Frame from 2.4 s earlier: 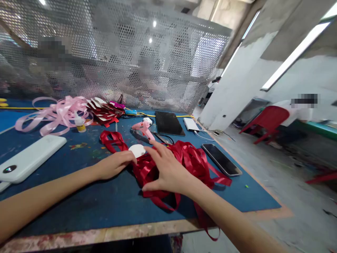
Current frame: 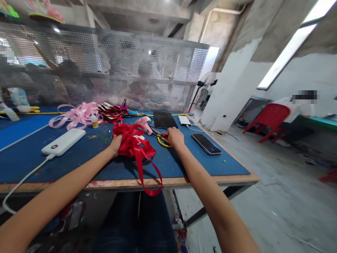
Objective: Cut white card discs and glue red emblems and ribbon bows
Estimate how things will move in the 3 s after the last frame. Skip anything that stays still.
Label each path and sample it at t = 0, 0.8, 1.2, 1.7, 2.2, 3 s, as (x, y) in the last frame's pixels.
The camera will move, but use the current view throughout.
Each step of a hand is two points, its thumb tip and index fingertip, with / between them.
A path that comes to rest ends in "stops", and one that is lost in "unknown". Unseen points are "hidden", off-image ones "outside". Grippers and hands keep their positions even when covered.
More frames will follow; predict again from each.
bundle of red satin ribbon: (134, 143) (123, 139) (125, 140) (127, 140) (128, 143) (130, 146)
left hand: (128, 132)/(127, 134) (116, 124)/(120, 125) (115, 122)/(121, 124) (117, 122)/(123, 122) unknown
right hand: (167, 133)/(166, 133) (162, 136)/(160, 136) stops

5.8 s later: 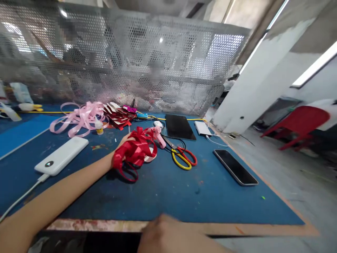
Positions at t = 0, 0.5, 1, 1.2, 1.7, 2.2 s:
bundle of red satin ribbon: hidden (117, 141) (116, 142) (119, 142) (115, 145) (106, 139)

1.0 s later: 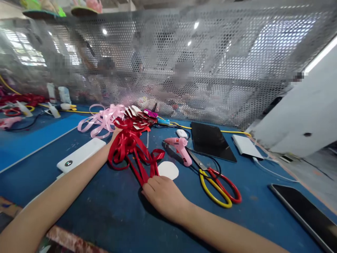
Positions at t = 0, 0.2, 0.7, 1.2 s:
bundle of red satin ribbon: (132, 151) (135, 152) (129, 156) (121, 148)
left hand: (129, 123)/(131, 123) (138, 134)/(136, 134) (132, 134)/(136, 140) unknown
right hand: (144, 191)/(147, 193) (142, 194)/(147, 198) (146, 185)/(145, 184) (146, 186)/(144, 188)

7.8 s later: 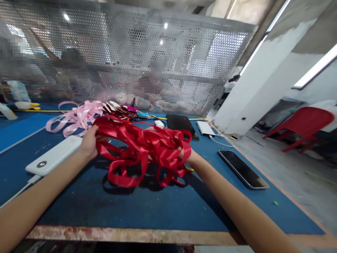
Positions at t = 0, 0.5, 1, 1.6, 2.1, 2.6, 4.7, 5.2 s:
bundle of red satin ribbon: (145, 146) (132, 148) (151, 156) (152, 156) (135, 154) hidden (85, 157) (100, 165)
left hand: (98, 122)/(97, 126) (70, 120)/(68, 119) (92, 123)/(94, 119) (120, 142)/(125, 142) (66, 117)/(70, 113) unknown
right hand: (163, 148)/(160, 145) (190, 158)/(192, 155) (205, 136)/(200, 131) (180, 158)/(179, 156) (186, 158)/(189, 155) (187, 138)/(187, 136) (239, 146)/(236, 139) (134, 180)/(133, 179)

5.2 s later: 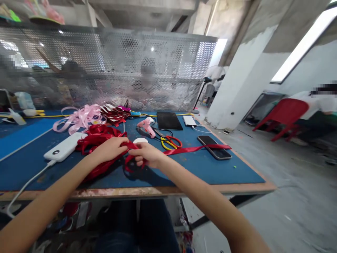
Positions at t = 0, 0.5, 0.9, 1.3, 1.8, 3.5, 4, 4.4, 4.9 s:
bundle of red satin ribbon: (103, 146) (99, 145) (98, 145) (100, 147) (98, 145) (96, 146) stops
scissors with red and yellow handles: (168, 141) (168, 141) (168, 141) (167, 144) (156, 160) (206, 188) (131, 156) (129, 153) (129, 153)
left hand: (128, 147)/(128, 150) (122, 148)/(118, 155) (123, 143)/(118, 151) (118, 133)/(121, 137) (121, 136)/(123, 141) (121, 137)/(120, 138) (110, 126)/(111, 131) (113, 128)/(113, 131) (115, 130)/(113, 135)

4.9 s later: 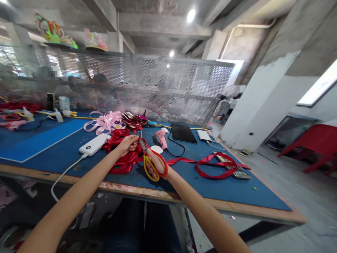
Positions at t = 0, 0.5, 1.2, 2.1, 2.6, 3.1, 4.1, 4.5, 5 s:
scissors with red and yellow handles: (150, 158) (159, 160) (170, 163) (199, 157) (204, 160) stops
single strip of red ribbon: (211, 164) (211, 164) (211, 164) (211, 164) (211, 164) (211, 164) (216, 162) (217, 161) (223, 170)
left hand: (139, 136)/(135, 140) (140, 135)/(136, 140) (127, 153)/(126, 149) (119, 145)/(117, 145) (117, 144)/(116, 141) (118, 144)/(118, 142) (126, 156)/(125, 153) (128, 157)/(126, 149) (115, 145)/(114, 136)

